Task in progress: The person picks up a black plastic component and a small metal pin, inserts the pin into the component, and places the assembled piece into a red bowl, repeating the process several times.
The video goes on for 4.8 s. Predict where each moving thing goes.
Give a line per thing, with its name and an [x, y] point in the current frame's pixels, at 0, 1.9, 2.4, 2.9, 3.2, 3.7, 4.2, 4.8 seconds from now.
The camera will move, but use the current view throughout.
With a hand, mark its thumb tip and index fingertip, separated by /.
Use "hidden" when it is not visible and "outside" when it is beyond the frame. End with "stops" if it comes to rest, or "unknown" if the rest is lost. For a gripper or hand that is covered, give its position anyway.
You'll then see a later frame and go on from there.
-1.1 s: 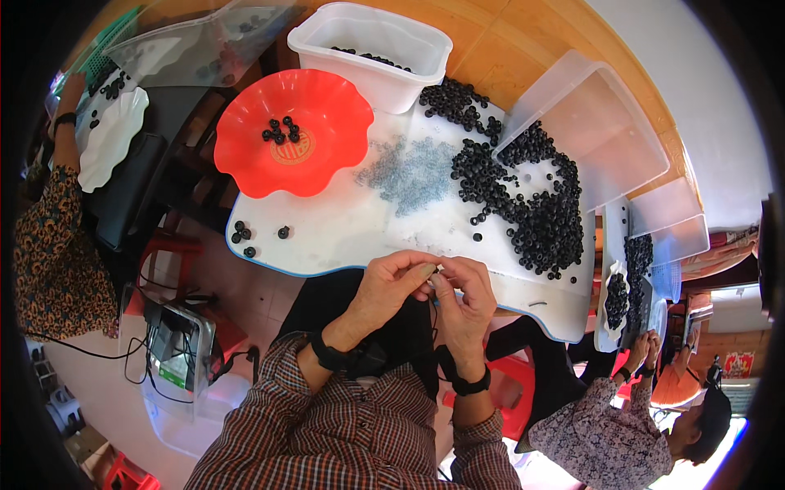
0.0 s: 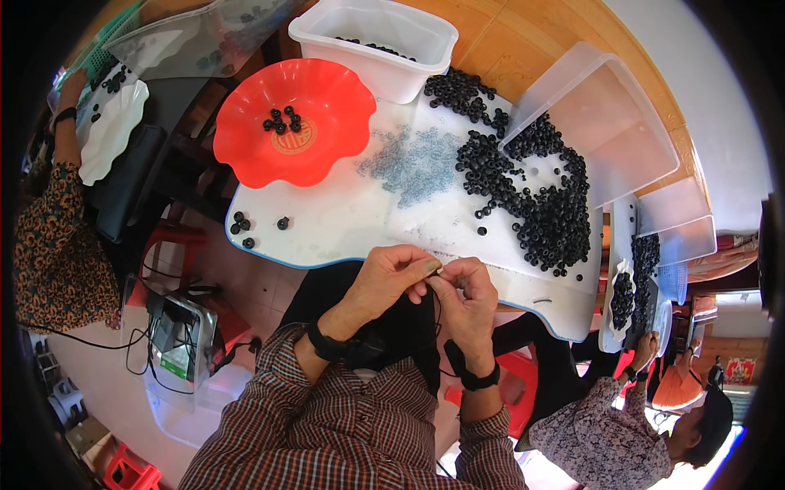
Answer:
black plastic wheel-shaped component: [438, 271] hidden [420, 249] [426, 254] [428, 265] [428, 267] [429, 264] [434, 259]
small black plastic cap: [482, 230] [482, 230] [482, 230] [482, 230] [482, 230] [482, 230] [468, 237] [466, 247]
right hand: [435, 278]/[447, 273] [464, 229]/[465, 223] [436, 256]/[441, 249] [433, 261]/[438, 255] [432, 271]/[438, 267] [438, 269]/[440, 269] [476, 246]/[477, 235] [475, 248]/[470, 236]

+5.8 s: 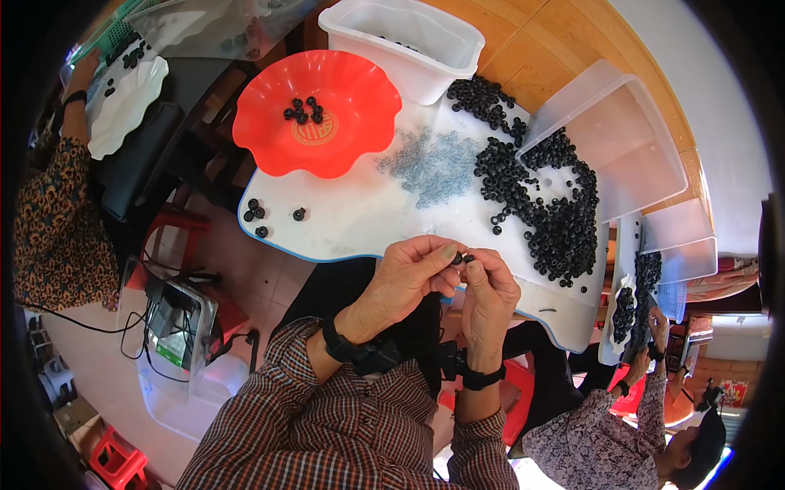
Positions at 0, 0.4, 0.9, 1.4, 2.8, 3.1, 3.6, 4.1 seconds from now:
black plastic wheel-shaped component: [456, 258] [457, 259] [458, 261] [461, 264] hidden hidden [431, 255] [350, 144]
left hand: [446, 246]/[463, 249] [446, 248]/[463, 249] [447, 252]/[462, 248] [448, 259]/[461, 250] [446, 264]/[456, 263] [443, 261]/[451, 263] [422, 239]/[441, 239] [327, 138]/[355, 141]
right hand: [474, 264]/[470, 253] [469, 266]/[469, 256] [465, 266]/[467, 257] [466, 267]/[471, 259] [450, 277]/[460, 271] [443, 279]/[453, 271] [451, 281]/[455, 276] [443, 278]/[446, 275]

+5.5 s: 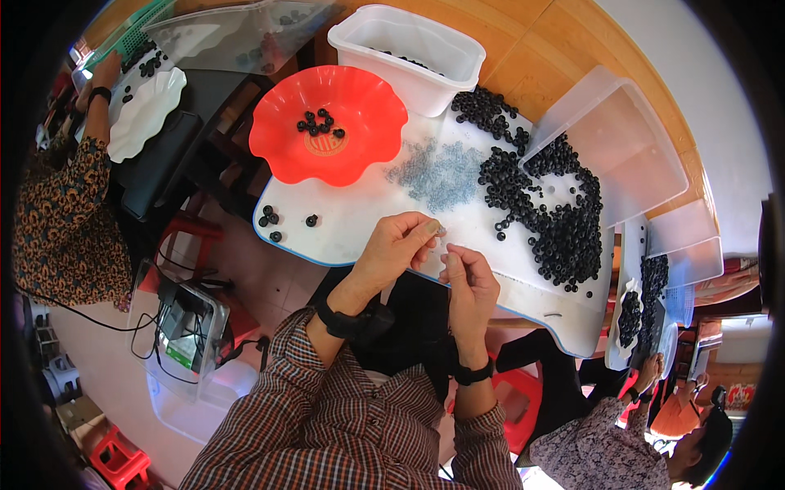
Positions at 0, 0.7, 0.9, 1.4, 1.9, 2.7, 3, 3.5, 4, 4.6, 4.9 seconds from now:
left hand: [434, 224]/[437, 236] [446, 241]/[444, 244] [450, 241]/[444, 247] [449, 236]/[442, 258] [450, 240]/[440, 247] [454, 245]/[451, 246] [447, 236]/[443, 245] [454, 240]/[457, 237] [458, 244]/[465, 228] [460, 261]/[461, 259] [461, 259]/[463, 255]
right hand: [449, 259]/[448, 253] [453, 254]/[455, 253] [454, 256]/[458, 255] [452, 260]/[455, 256] [455, 258]/[460, 258] [465, 255]/[451, 261] [450, 260]/[450, 257] [476, 256]/[474, 252] [483, 259]/[480, 257] [467, 269]/[462, 268] [466, 268]/[465, 267]

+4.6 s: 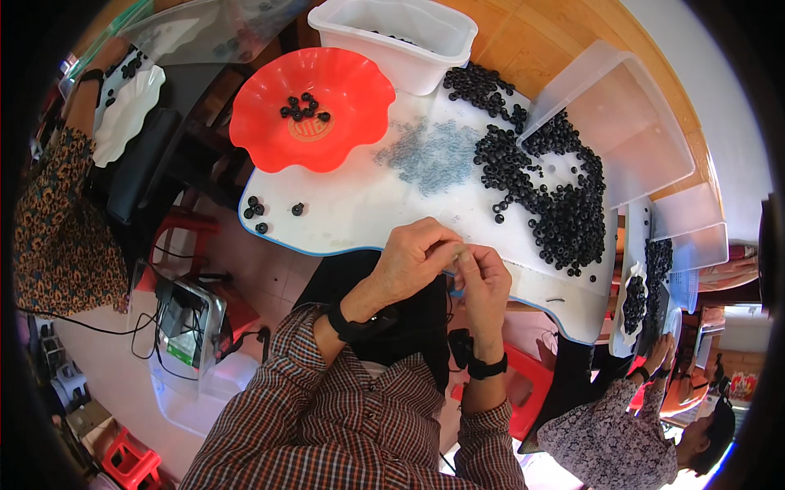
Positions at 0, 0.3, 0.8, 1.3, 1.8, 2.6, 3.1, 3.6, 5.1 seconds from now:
black plastic wheel-shaped component: [499, 218] [499, 218] [499, 218] [499, 218] [499, 218] [477, 241] [480, 255] [459, 256] [447, 271]
left hand: [455, 246]/[456, 243] [457, 244]/[459, 239] [442, 223]/[448, 234] [445, 224]/[438, 221] [470, 242]/[465, 233] [469, 248]/[472, 232] [466, 259]/[476, 245] [444, 249]/[461, 241] [439, 261]/[453, 256]
right hand: [464, 254]/[458, 252] [462, 253]/[462, 252] [463, 246]/[467, 240] [473, 244]/[478, 239] [502, 235]/[504, 232] [492, 246]/[490, 241] [494, 258]/[491, 251] [473, 264]/[473, 256] [456, 275]/[461, 270]

